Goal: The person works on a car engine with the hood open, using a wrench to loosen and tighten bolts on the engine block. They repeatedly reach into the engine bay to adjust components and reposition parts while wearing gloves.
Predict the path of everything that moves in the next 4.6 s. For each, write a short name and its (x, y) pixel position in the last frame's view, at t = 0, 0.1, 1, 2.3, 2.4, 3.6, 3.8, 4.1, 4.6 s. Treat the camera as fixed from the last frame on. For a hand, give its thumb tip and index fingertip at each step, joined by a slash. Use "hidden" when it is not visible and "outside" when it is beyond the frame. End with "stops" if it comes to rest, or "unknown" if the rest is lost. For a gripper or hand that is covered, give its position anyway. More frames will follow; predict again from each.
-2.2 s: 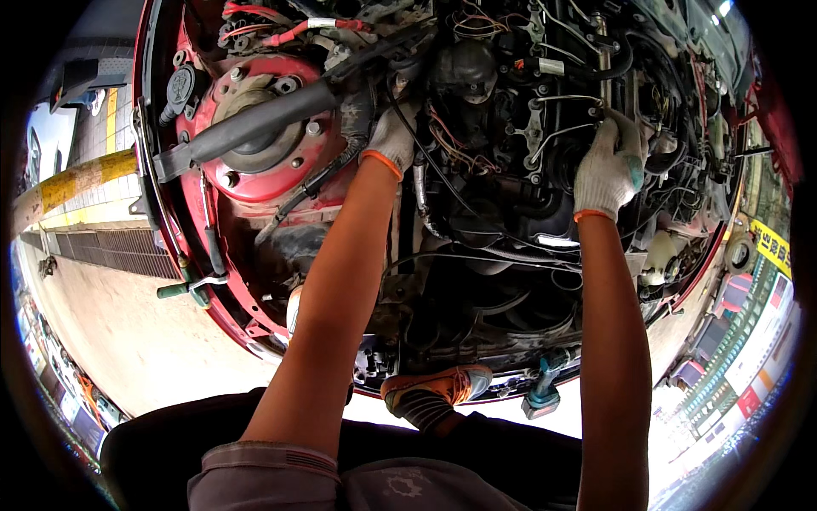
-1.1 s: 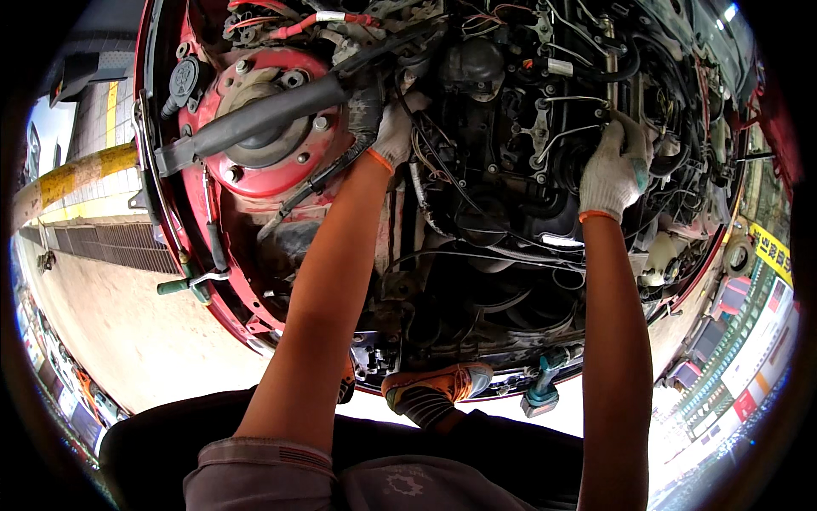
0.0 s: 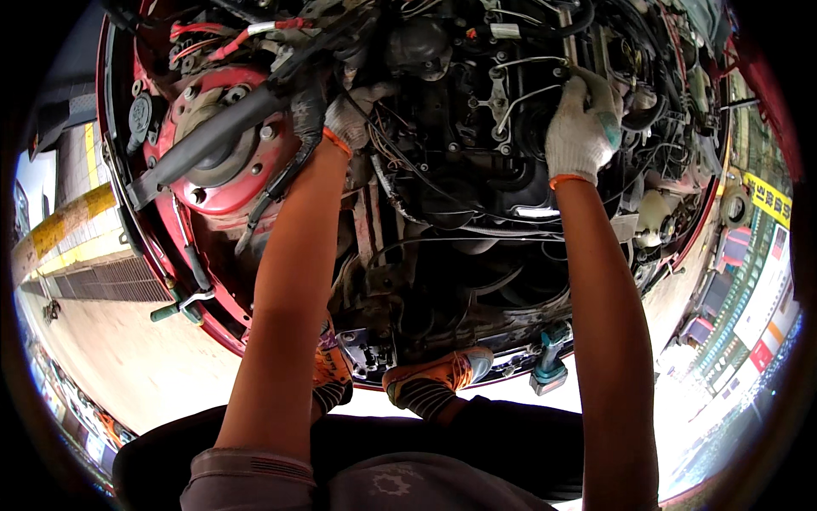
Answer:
engine wiring harness with colored wires and black connectors: (421, 6) (419, 5) (435, 3) outside outside outside outside (411, 3) (412, 2)
left hand: (381, 90)/(387, 79) (380, 86)/(390, 81) (395, 91)/(399, 85) (342, 138)/(360, 138) (427, 120)/(427, 113) outside outside outside outside

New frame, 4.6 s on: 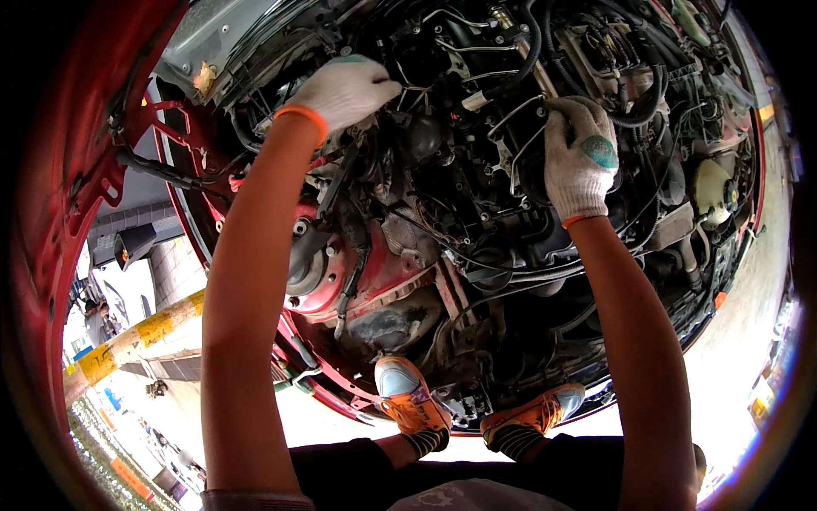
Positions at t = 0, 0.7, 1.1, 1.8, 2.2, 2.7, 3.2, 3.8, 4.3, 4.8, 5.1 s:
engine wiring harness with colored wires and black connectors: (408, 97) (407, 85) (403, 79) (412, 92) (414, 94) (416, 95) (406, 93) (406, 94) (428, 88) (430, 84) (427, 90)
left hand: (380, 94)/(381, 90) (417, 68)/(404, 62) (412, 52)/(407, 50) (413, 92)/(408, 70) (380, 55)/(390, 44) (397, 65)/(405, 53) (344, 69)/(348, 63) (353, 66)/(354, 56) (400, 71)/(413, 65) (421, 33)/(417, 26) (415, 31)/(413, 29)
right hand: (560, 115)/(556, 106) (558, 117)/(556, 106) (557, 117)/(555, 107) (558, 118)/(554, 107) (559, 117)/(556, 107) (560, 117)/(557, 107) (560, 115)/(558, 105) (442, 79)/(444, 76) (427, 24)/(426, 18) (438, 8)/outside (543, 77)/(554, 59)

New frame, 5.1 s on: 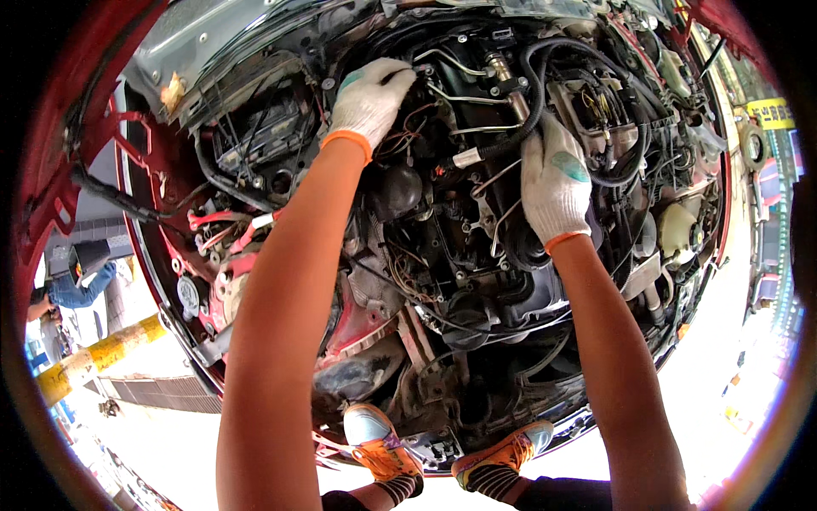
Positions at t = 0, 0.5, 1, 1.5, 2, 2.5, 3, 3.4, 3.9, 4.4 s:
left hand: (406, 70)/(402, 67) (407, 84)/(396, 80) (411, 71)/(404, 65) (421, 58)/(413, 61) (416, 63)/(413, 62) (417, 67)/(417, 66) (414, 67)/(414, 65) (408, 74)/(409, 73) (406, 85)/(411, 68) (393, 89)/(409, 77)
right hand: (532, 134)/(544, 114) (536, 120)/(541, 114) (539, 106)/(550, 98) (541, 104)/(546, 98) (538, 105)/(545, 101) (538, 108)/(546, 103) (536, 110)/(542, 104) (533, 111)/(539, 107) (529, 115)/(538, 106) (519, 110)/(524, 109)

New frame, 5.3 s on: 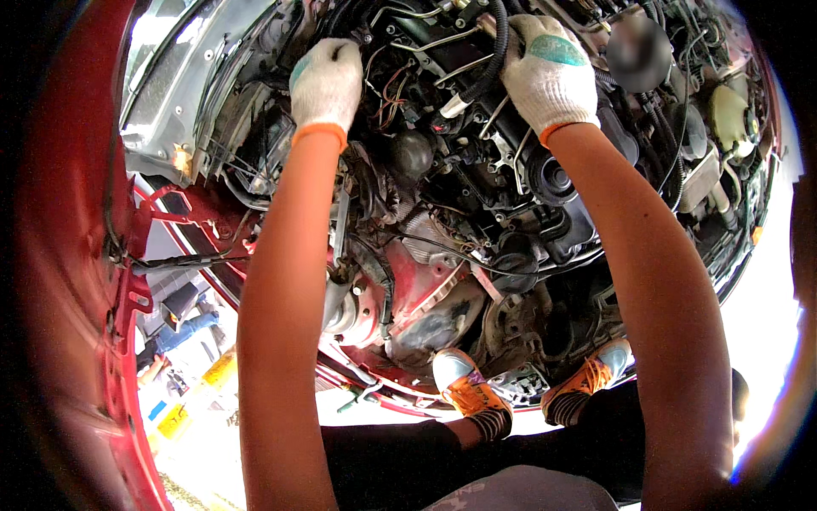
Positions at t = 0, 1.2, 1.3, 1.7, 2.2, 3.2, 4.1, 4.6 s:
engine wiring harness with colored wires and black connectors: (392, 95) (401, 95) (404, 96) (415, 85) (406, 97) (395, 102) (398, 110) (398, 109)
left hand: (350, 45)/(348, 43) (357, 55)/(366, 42) (363, 53)/(372, 39) (368, 35)/(384, 31) (359, 54)/(367, 34) (337, 54)/(338, 43) (334, 47)/(343, 46) (356, 48)/(353, 43)
right hand: (506, 31)/(516, 22) (521, 18)/(532, 6) (517, 20)/(522, 10) (513, 22)/(521, 14) outside (376, 28)/(368, 20) (388, 15)/(378, 8) (383, 13)/(375, 7)

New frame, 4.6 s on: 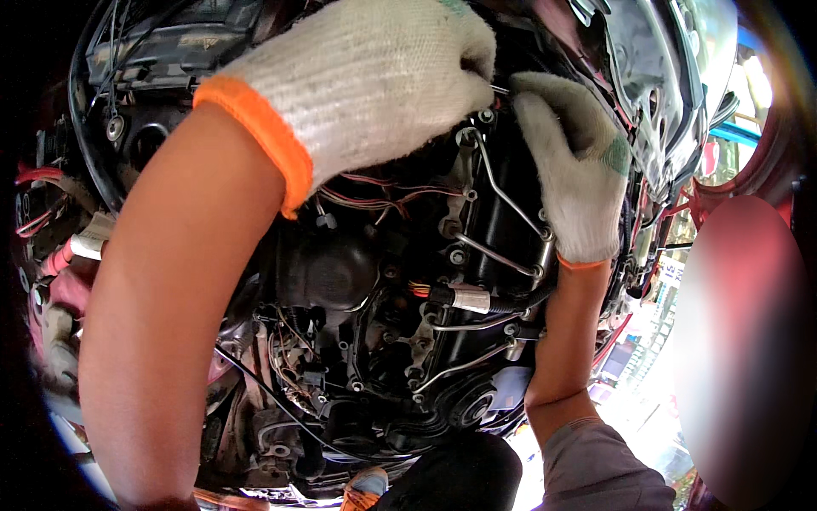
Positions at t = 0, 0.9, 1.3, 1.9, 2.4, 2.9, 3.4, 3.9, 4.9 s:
engine wiring harness with colored wires and black connectors: (383, 197) (388, 198) (392, 196) (447, 184) (404, 199) (400, 201) (399, 198) (402, 199) (425, 194)
left hand: (487, 103)/(469, 80) (461, 141)/(464, 132) (450, 108)/(446, 88) (433, 100)/(432, 75) (430, 100)/(435, 78) (415, 97)/(428, 80) (417, 109)/(425, 96) (421, 114)/(432, 95) (418, 120)/(423, 98)
right hand: (525, 107)/(523, 88) (521, 108)/(517, 89) (518, 118)/(513, 97) (514, 118)/(510, 98) (509, 120)/(502, 96) (496, 108)/(481, 89) (486, 118)/(483, 97) (486, 115)/(474, 102) (520, 148)/(487, 118)

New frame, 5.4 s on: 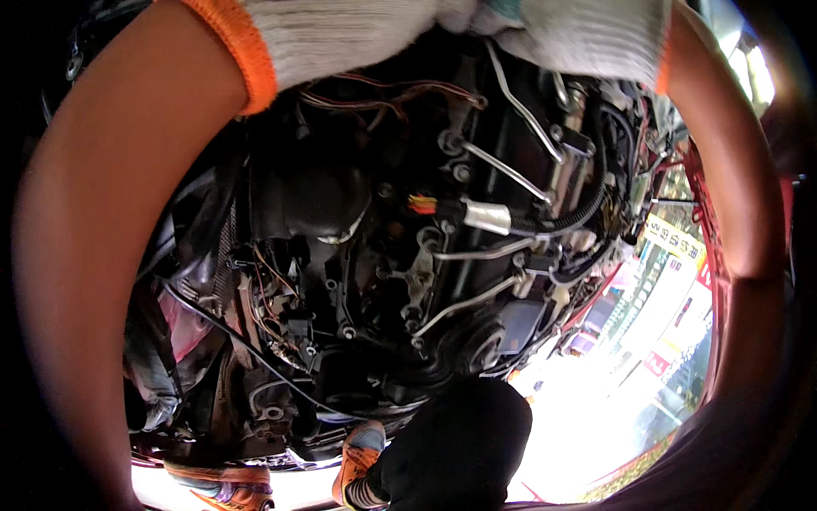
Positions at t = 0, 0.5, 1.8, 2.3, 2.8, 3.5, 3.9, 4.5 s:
engine wiring harness with colored wires and black connectors: (383, 97) (409, 90) (382, 81) (424, 81) (405, 65) (410, 76) (420, 76) (426, 78)
left hand: (426, 9)/(440, 5) (436, 13)/(440, 9) (431, 7)/outside (384, 78)/(381, 46) (380, 53)/(366, 31) (364, 67)/(359, 51) (378, 66)/(372, 46) (385, 73)/(377, 57)
right hand: (606, 3)/outside (517, 27)/(508, 26) (558, 174)/(564, 145) (555, 178)/(551, 158) (573, 188)/(580, 162) (458, 47)/(438, 27) (463, 48)/(453, 21) (467, 37)/(467, 19)

